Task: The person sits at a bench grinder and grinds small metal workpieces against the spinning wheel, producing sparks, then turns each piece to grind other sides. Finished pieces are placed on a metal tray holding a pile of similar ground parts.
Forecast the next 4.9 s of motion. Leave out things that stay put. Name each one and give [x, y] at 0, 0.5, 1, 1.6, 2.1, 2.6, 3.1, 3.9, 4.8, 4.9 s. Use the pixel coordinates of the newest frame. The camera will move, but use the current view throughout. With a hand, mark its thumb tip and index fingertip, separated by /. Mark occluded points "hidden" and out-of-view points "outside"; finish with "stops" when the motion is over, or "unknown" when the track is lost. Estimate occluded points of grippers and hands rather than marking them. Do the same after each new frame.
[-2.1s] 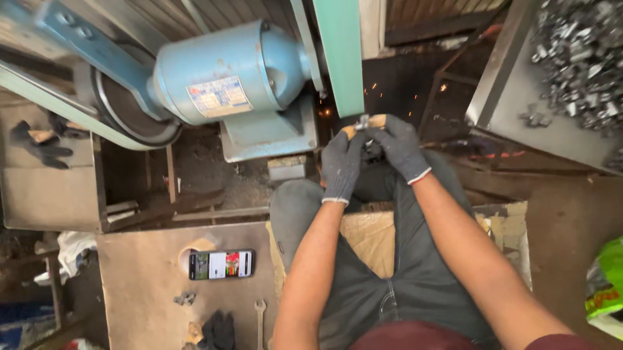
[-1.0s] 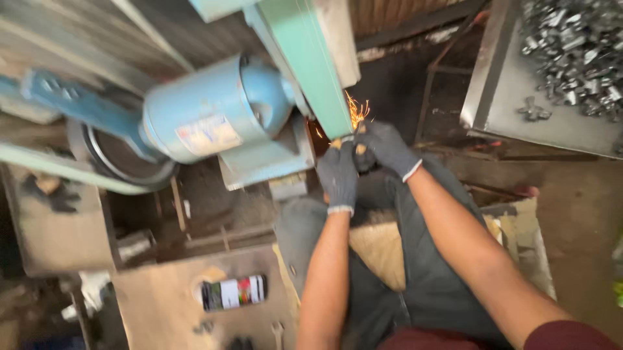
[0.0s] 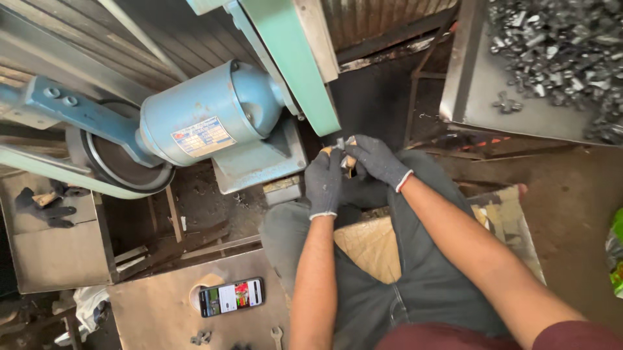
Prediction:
small cross-shaped metal workpiece: [506, 103] [506, 103] [506, 103] [430, 141] [366, 172] [335, 145] [336, 144] [346, 160] [350, 154] [350, 154]
left hand: [336, 150]/[333, 156] [342, 147]/[337, 156] [345, 148]/[340, 147] [385, 155]/[374, 141] [364, 173]/[362, 168] [337, 156]/[337, 161] [341, 154]/[337, 164] [345, 160]/[342, 150] [338, 153]/[342, 154] [339, 156]/[341, 147]
right hand: [348, 148]/[345, 150] [356, 144]/[351, 139] [357, 137]/[354, 132] [476, 107]/[476, 94] [369, 173]/[364, 154] [342, 153]/[336, 150] [348, 149]/[344, 146] [355, 159]/[354, 153] [357, 155]/[353, 142] [356, 159]/[347, 147]

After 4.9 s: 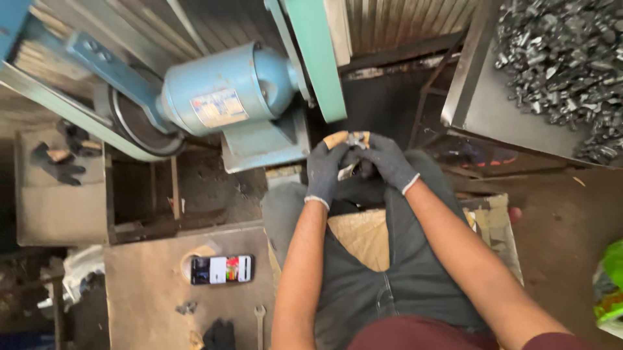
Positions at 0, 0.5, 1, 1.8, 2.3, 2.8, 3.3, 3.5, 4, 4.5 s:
small cross-shaped metal workpiece: hidden hidden hidden hidden [473, 116] [367, 156] [340, 139] [342, 138] [355, 130] [356, 145]
left hand: [344, 143]/[347, 136] [342, 142]/[335, 155] [348, 142]/[342, 150] [359, 154]/[353, 153] [392, 163]/[388, 154] [364, 165]/[356, 164] [340, 146]/[337, 153] [344, 145]/[342, 150] [352, 139]/[350, 140] [351, 149]/[347, 139]
right hand: [359, 148]/[353, 137] [352, 143]/[350, 149] [361, 141]/[357, 139] [473, 99]/[487, 93] [459, 112]/[471, 99] [373, 164]/[366, 148] [345, 142]/[343, 149] [349, 139]/[347, 142] [360, 135]/[356, 132] [362, 148]/[362, 139]

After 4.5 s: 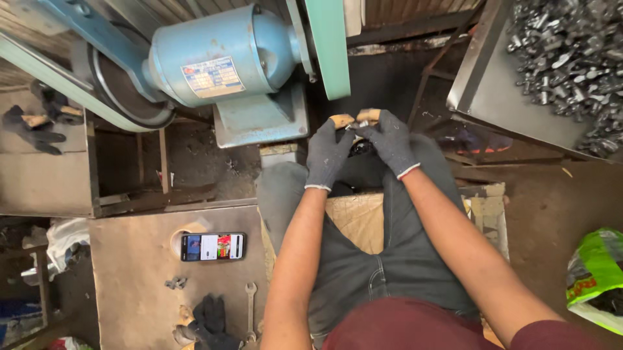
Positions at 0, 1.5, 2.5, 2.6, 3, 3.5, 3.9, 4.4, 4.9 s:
small cross-shaped metal workpiece: [356, 124] [350, 123] [354, 105] [351, 105] hidden hidden hidden hidden hidden
small cross-shaped metal workpiece: hidden hidden hidden hidden hidden hidden [368, 143] [343, 123] [346, 115]
left hand: [351, 129]/[347, 118] [344, 129]/[339, 126] [348, 111]/[344, 123] [349, 115]/[347, 114] [365, 139]/[359, 136] [387, 151]/[382, 145] [371, 152]/[371, 146] [346, 126]/[340, 128] [345, 124]/[340, 137]
right hand: [362, 128]/[363, 119] [357, 128]/[354, 133] [360, 103]/[355, 105] [361, 106]/[357, 102] [496, 56]/[513, 43] [505, 75]/[513, 61] [370, 151]/[368, 133] [348, 124]/[341, 118] [350, 117]/[348, 120]

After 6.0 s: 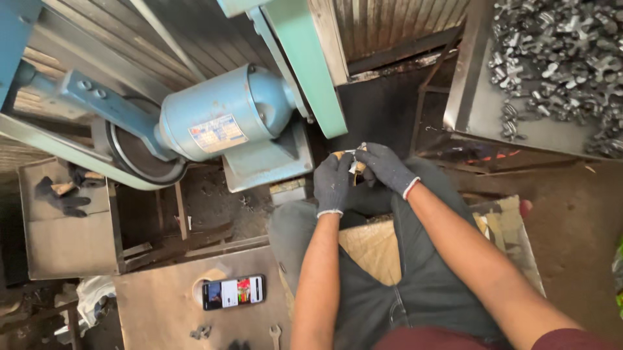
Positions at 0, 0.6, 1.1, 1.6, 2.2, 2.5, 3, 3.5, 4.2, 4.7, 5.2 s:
small cross-shaped metal workpiece: [351, 154] [354, 149] [350, 154] [346, 143] [350, 134] hidden hidden hidden hidden hidden hidden
small cross-shaped metal workpiece: hidden hidden hidden hidden hidden hidden [426, 132] [359, 155] [344, 147] [353, 131] [359, 152]
left hand: [347, 153]/[345, 154] [346, 151]/[349, 158] [344, 161]/[340, 154] [343, 151]/[346, 161] [348, 149]/[347, 141] [361, 164]/[356, 161] [391, 170]/[388, 158] [357, 170]/[350, 171] [345, 155]/[342, 165] [352, 139]/[354, 148] [352, 158]/[351, 153]
right hand: [357, 150]/[357, 156] [364, 152]/[364, 144] [360, 156]/[357, 162] [355, 144]/[352, 140] [358, 135]/[351, 133] [460, 107]/[476, 100] [424, 130]/[434, 114] [365, 164]/[358, 152] [346, 149]/[344, 147] [360, 140]/[357, 141] [362, 155]/[360, 153]

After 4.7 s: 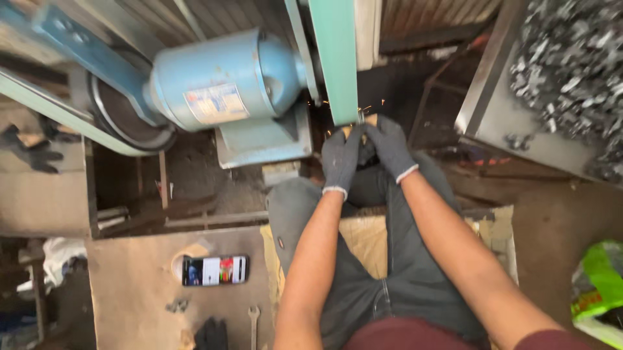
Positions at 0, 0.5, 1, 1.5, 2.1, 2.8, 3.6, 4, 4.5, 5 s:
small cross-shaped metal workpiece: [360, 119] [364, 141] [355, 129] [359, 143] [349, 132] [359, 123] hidden hidden hidden hidden
small cross-shaped metal workpiece: hidden hidden hidden hidden hidden hidden [482, 106] [370, 158] [346, 132] [351, 130]
left hand: [359, 127]/[359, 137] [357, 148]/[356, 142] [355, 132]/[353, 139] [352, 147]/[351, 134] [344, 134]/[348, 142] [354, 133]/[352, 135] [396, 159]/[398, 153] [371, 165]/[370, 163] [348, 145]/[345, 149] [351, 139]/[345, 148]
right hand: [366, 128]/[362, 129] [366, 145]/[363, 142] [364, 125]/[364, 126] [366, 151]/[358, 143] [352, 134]/[350, 133] [367, 124]/[362, 124] [469, 113]/[472, 99] [374, 162]/[369, 148] [352, 144]/[345, 139] [358, 138]/[352, 136]

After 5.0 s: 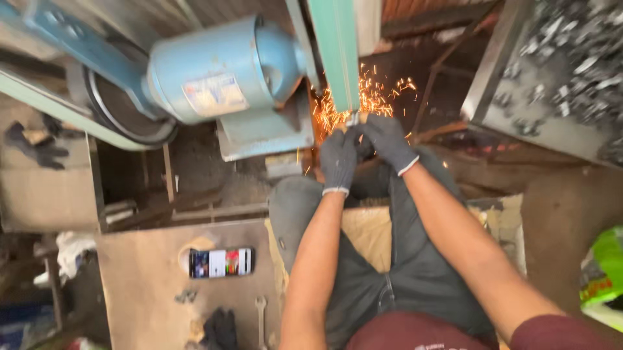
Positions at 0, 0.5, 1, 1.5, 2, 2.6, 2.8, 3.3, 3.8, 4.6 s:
small cross-shaped metal workpiece: [353, 119] [361, 111] [360, 135] [361, 113] [359, 134] [348, 122] [360, 126] [367, 120] hidden hidden
small cross-shaped metal workpiece: [502, 99] [502, 99] [502, 99] [502, 99] [502, 99] [502, 99] [502, 99] [502, 99] [496, 92] [352, 133]
left hand: [354, 128]/[348, 138] [363, 118]/[360, 123] [357, 135]/[354, 131] [358, 121]/[354, 122] [354, 139]/[347, 124] [347, 126]/[348, 134] [357, 129]/[350, 137] [361, 134]/[358, 125] [401, 144]/[398, 138] [355, 142]/[351, 141]
right hand: [361, 127]/[355, 125] [370, 121]/[367, 115] [366, 132]/[362, 135] [370, 115]/[371, 114] [367, 138]/[361, 137] [361, 123]/[359, 121] [372, 126]/[369, 124] [383, 123]/[382, 112] [484, 97]/[486, 83] [357, 139]/[353, 135]

